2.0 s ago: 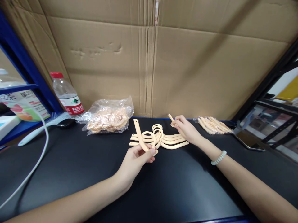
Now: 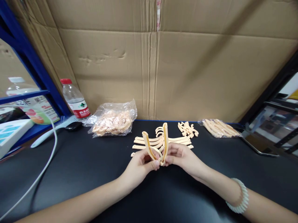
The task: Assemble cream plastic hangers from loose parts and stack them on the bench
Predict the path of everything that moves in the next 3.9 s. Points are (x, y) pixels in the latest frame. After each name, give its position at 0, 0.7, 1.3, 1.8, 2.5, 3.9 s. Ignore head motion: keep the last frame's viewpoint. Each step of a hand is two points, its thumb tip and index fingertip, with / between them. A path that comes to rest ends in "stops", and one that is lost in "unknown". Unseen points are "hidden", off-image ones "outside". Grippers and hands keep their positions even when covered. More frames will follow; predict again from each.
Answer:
cream plastic hanger body with hook: (151, 152) (147, 151) (149, 149) (150, 150) (144, 149) (155, 158)
curved cream plastic hanger arm: (166, 144) (161, 145) (164, 143) (169, 149) (172, 148) (179, 154)
left hand: (163, 163)/(159, 162) (160, 160)/(155, 159) (162, 158)/(158, 157) (164, 160)/(161, 160) (158, 153)/(154, 154) (147, 158)/(149, 159)
right hand: (163, 159)/(163, 156) (159, 162)/(163, 160) (172, 143)/(169, 136) (167, 149)/(167, 149) (168, 146)/(171, 146) (187, 154)/(184, 152)

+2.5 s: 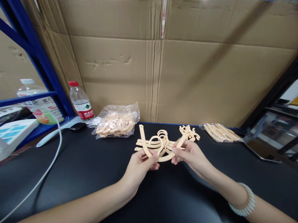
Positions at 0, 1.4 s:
cream plastic hanger body with hook: (147, 151) (157, 160)
curved cream plastic hanger arm: (175, 151) (181, 157)
left hand: (162, 155)/(157, 156) (150, 160)/(152, 162)
right hand: (171, 149)/(174, 148) (189, 157)/(186, 155)

